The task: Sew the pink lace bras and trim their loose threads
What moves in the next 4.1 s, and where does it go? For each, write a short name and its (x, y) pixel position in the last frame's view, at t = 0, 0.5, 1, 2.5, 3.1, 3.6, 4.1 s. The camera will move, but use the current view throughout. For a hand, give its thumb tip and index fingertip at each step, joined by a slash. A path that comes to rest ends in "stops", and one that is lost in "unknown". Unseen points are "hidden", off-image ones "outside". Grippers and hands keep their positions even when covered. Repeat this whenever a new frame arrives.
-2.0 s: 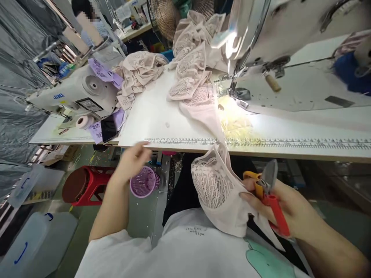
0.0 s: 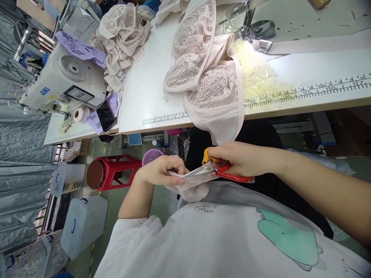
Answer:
red and yellow scissors: (214, 166) (229, 158) (237, 150) (228, 149) (239, 165) (247, 175) (244, 174)
pink lace bra: (191, 184) (207, 174) (221, 171) (216, 169) stops
left hand: (186, 184)/(175, 178) (202, 166)/(204, 159) (224, 162)/(218, 161) (227, 157)/(219, 156) (217, 149)/(213, 156) (221, 149)/(213, 158) (223, 147)/(212, 158)
right hand: (217, 171)/(215, 167) (237, 165)/(237, 159) (241, 157)/(249, 149) (238, 151)/(245, 148) unknown

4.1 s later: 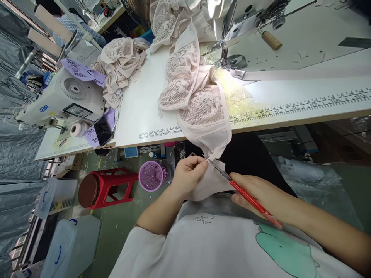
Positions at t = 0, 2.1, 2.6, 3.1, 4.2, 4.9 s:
red and yellow scissors: (237, 186) hidden (243, 179) hidden (334, 174) (310, 150)
pink lace bra: (209, 180) (220, 182) (211, 181) (215, 185) (248, 176) (247, 187)
left hand: (214, 161)/(206, 170) (223, 181)/(216, 179) (191, 176)/(192, 182) (209, 170)/(203, 170) (269, 172)/(258, 166) (263, 170)/(255, 183)

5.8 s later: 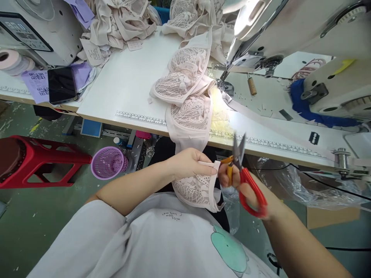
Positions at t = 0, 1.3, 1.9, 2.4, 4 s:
red and yellow scissors: (241, 171) (225, 188) (221, 188) (220, 185) hidden
pink lace bra: (197, 188) (189, 184) (188, 185) (187, 184) (210, 171)
left hand: (220, 176)/(213, 175) (209, 169)/(210, 170) (210, 169)/(210, 169) (211, 168)/(209, 169) (206, 152)/(199, 152)
right hand: (234, 179)/(222, 173) (227, 199)/(223, 199) (219, 194)/(218, 197) (212, 187)/(217, 196) unknown

